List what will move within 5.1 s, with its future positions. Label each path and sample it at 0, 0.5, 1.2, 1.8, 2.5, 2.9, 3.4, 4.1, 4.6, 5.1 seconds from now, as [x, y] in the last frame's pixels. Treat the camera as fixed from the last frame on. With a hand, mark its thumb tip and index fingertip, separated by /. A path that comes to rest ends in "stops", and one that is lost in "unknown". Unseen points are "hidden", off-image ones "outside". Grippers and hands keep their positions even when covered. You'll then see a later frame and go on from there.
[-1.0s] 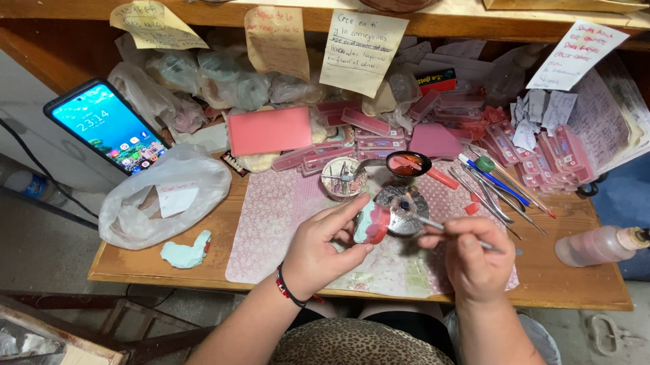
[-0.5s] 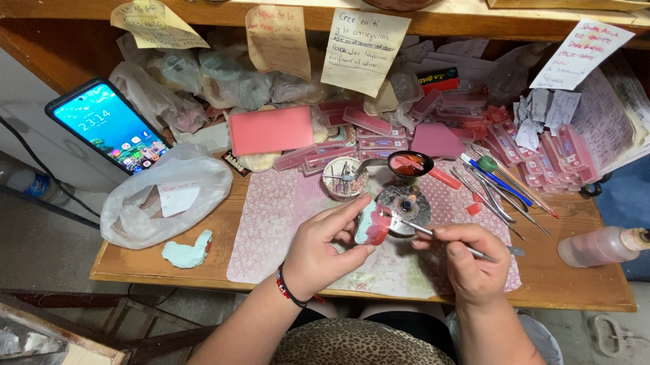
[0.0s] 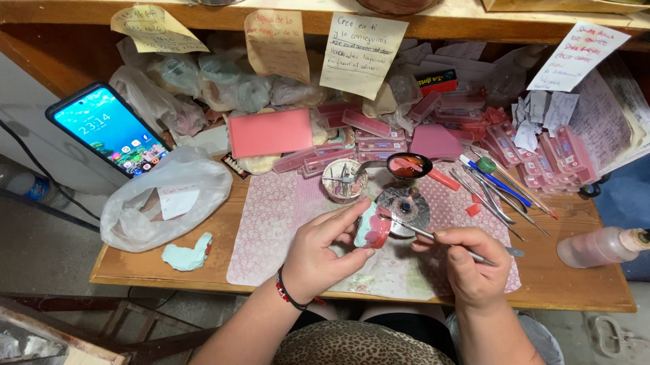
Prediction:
metal wax carving tool: [445, 242] [446, 236] [463, 219] [484, 210] [458, 224] [442, 244] [445, 247] [447, 243] [444, 242] [437, 251]
right hand: [452, 250]/[441, 238] [453, 237]/[441, 228] [470, 211]/[458, 212] [483, 203]/[471, 200] [470, 224]/[453, 219] [448, 251]/[436, 243] [449, 253]/[436, 244] [461, 251]/[446, 242] [459, 254]/[443, 242] [454, 265]/[437, 251]

